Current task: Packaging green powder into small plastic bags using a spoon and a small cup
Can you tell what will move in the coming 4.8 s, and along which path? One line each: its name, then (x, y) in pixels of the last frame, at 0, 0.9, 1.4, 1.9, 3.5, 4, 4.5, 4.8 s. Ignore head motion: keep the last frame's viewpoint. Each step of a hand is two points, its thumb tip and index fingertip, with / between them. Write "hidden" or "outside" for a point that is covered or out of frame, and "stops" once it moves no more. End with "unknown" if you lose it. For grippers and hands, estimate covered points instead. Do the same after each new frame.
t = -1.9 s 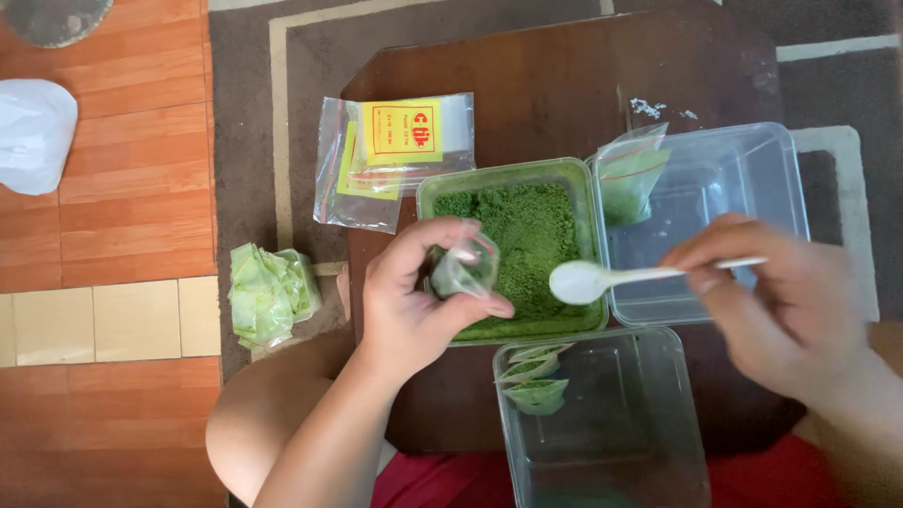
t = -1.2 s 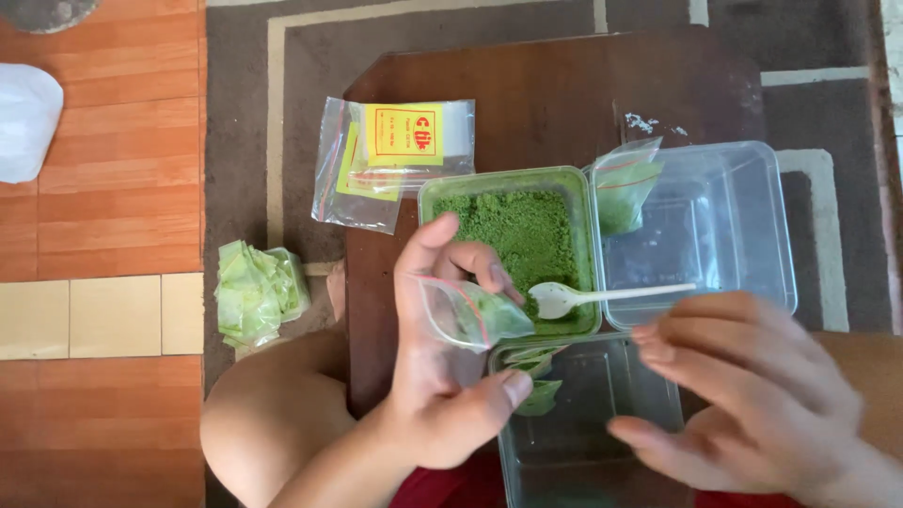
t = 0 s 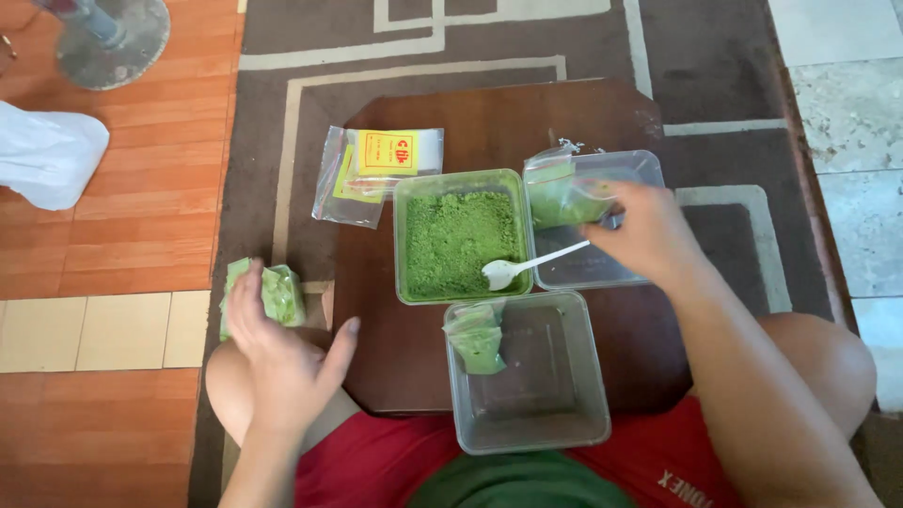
small zip bag of green powder: (567, 200) (552, 210) stops

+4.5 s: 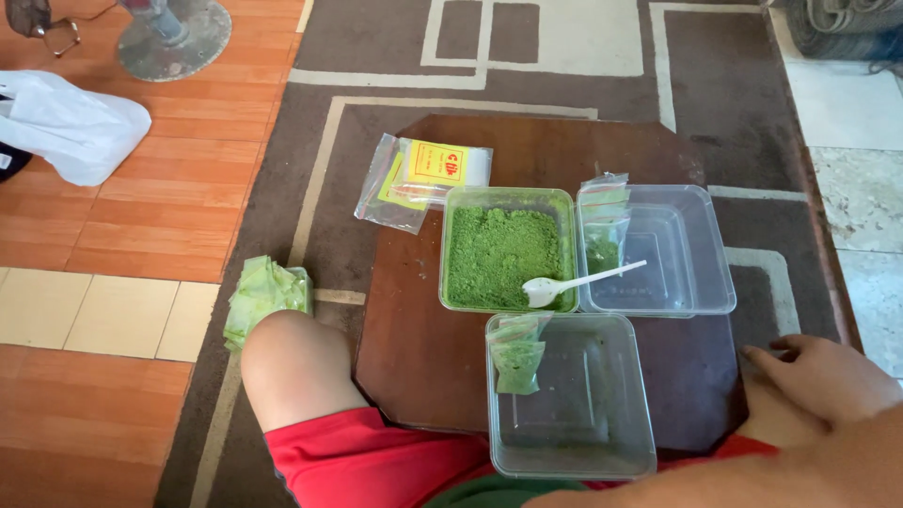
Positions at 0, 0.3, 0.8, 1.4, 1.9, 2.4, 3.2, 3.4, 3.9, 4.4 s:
small zip bag of green powder: (602, 233) (602, 233) (602, 233) (602, 233) (602, 233) (602, 233) (588, 234) (590, 237) (644, 212) (650, 206)
left hand: outside (606, 8)/outside unknown
right hand: (743, 351)/(774, 356) (745, 350)/(773, 358) (756, 378)/(740, 345) (750, 402)/(738, 356) (734, 371)/(717, 329) (645, 262)/(640, 231) (597, 264)/(609, 227) (593, 272)/(612, 217) (640, 236)/(673, 172) (635, 243)/(635, 227)

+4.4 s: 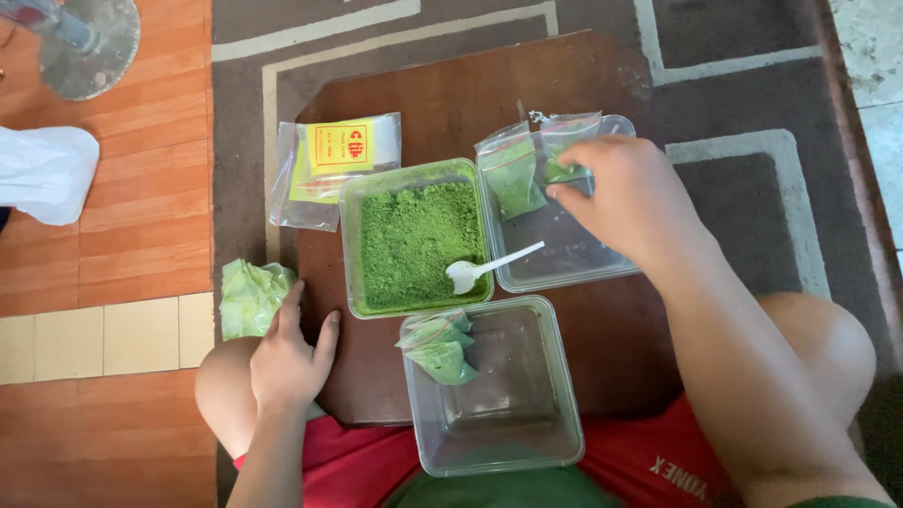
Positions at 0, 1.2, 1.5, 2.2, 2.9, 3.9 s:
small zip bag of green powder: (511, 174) (562, 146) (574, 145) (559, 159) (553, 161) (552, 163)
small zip bag of green powder: hidden (510, 166) (510, 166) (510, 166) (510, 166) (543, 119)
left hand: (334, 317)/(300, 286) (333, 318)/(298, 284) (335, 316)/(300, 286) (335, 318)/(300, 285) (472, 170)/(443, 76) (481, 127)/(455, 52)
right hand: (563, 191)/(561, 171) (603, 171)/(613, 167) (620, 157)/(622, 155) (591, 181)/(589, 178) (563, 219)/(561, 188) (527, 213)/(560, 97)

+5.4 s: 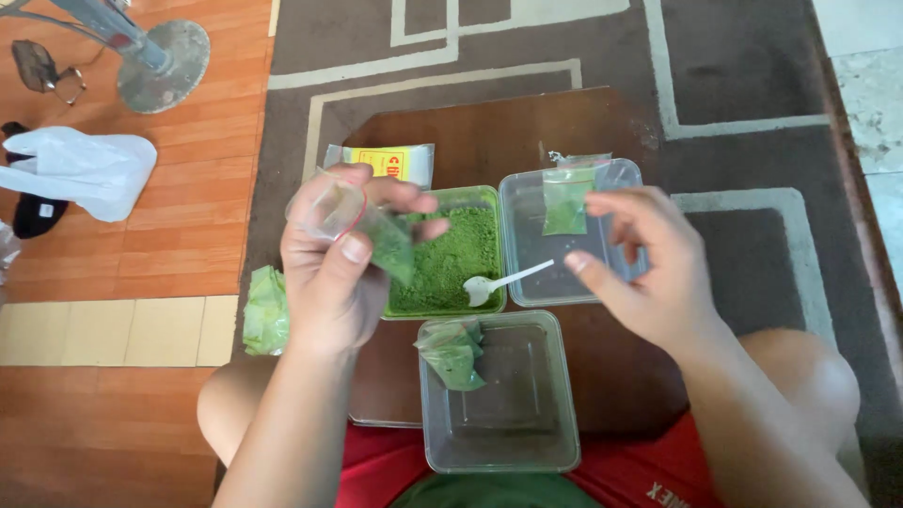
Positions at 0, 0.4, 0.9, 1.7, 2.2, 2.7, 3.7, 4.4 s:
white plastic spoon: (501, 281) (509, 301) (499, 282) (509, 255) (504, 263) (528, 234) (495, 281) (480, 286)
small zip bag of green powder: (364, 230) (346, 207) (327, 210) (364, 208) (360, 209) (393, 238) (321, 221) (400, 243)
left hand: (365, 240)/(369, 184) (371, 220)/(356, 182) (347, 217)/(327, 179) (382, 225)/(366, 179) (390, 223)/(360, 187) (414, 259)/(390, 211) (294, 211)/(337, 182) (414, 264)/(393, 215)
right hand: (573, 261)/(584, 203) (556, 306)/(550, 275) (525, 280)/(515, 274) (539, 238)/(531, 243) (534, 242)/(525, 252) (593, 217)/(569, 228) (531, 263)/(512, 272) (510, 276)/(501, 278)

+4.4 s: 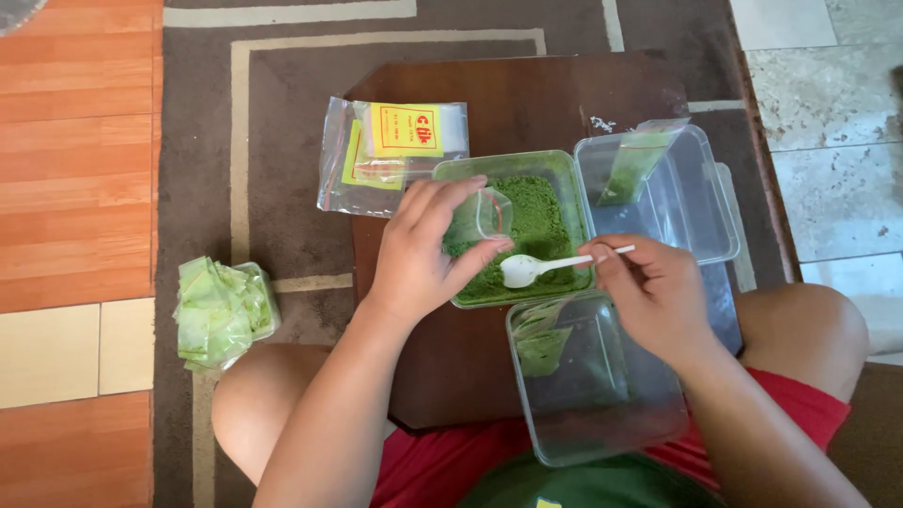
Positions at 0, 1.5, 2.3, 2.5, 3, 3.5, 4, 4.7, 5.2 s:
white plastic spoon: (556, 264) (621, 224) (641, 208) (582, 242) (593, 233) (633, 210) (608, 241) (562, 238) (535, 220)
small zip bag of green powder: (480, 219) (478, 212) (473, 209) (425, 198) (409, 202) (471, 213) (479, 224) (396, 183) (407, 183)
left hand: (507, 243)/(481, 184) (509, 241)/(480, 174) (505, 239)/(474, 171) (422, 192)/(434, 150) (390, 189)/(432, 155) (501, 235)/(478, 186) (512, 242)/(490, 189) (399, 184)/(408, 153) (416, 193)/(410, 154)
right hand: (604, 251)/(583, 254) (690, 210)/(669, 220) (721, 213)/(694, 218) (626, 246)/(606, 241) (647, 222)/(626, 225) (727, 191)/(700, 198) (683, 270)/(660, 252) (600, 263)/(574, 253) (559, 247)/(543, 231)

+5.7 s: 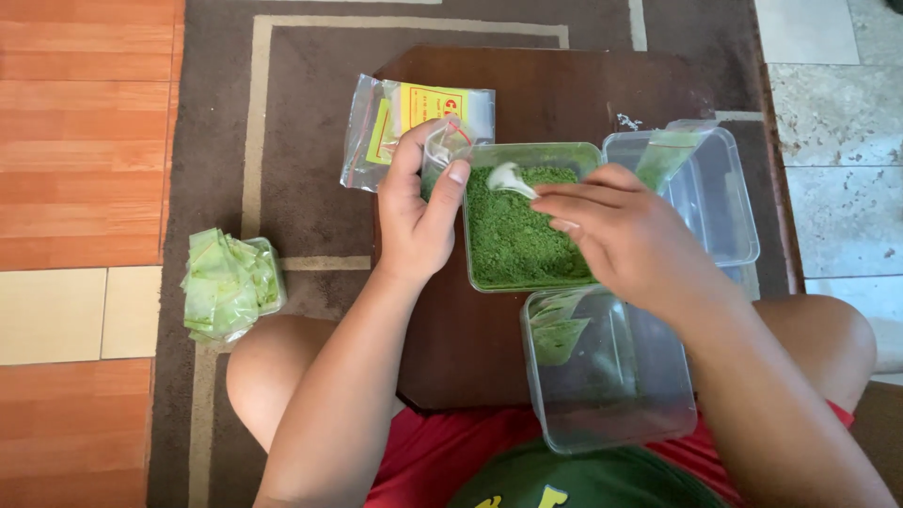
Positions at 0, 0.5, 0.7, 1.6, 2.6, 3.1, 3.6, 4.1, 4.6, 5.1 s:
white plastic spoon: (528, 190) (534, 190) (494, 175) (479, 151) (519, 206) (488, 184) (472, 146) (481, 141) (550, 215) (485, 184)
small zip bag of green powder: (444, 155) (446, 155) (442, 151) (423, 155) stops
left hand: (457, 167)/(448, 128) (460, 164)/(451, 126) (455, 159)/(450, 129) (437, 155)/(424, 129) (453, 165)/(438, 146) stops
right hand: (561, 223)/(535, 204) (572, 215)/(542, 198) (521, 185)/(501, 183) (475, 137)/(503, 152) (551, 221)/(534, 219) (510, 189)/(491, 187) (474, 131)/(485, 145) (483, 121)/(483, 139) (577, 214)/(554, 215) (506, 179)/(489, 187)

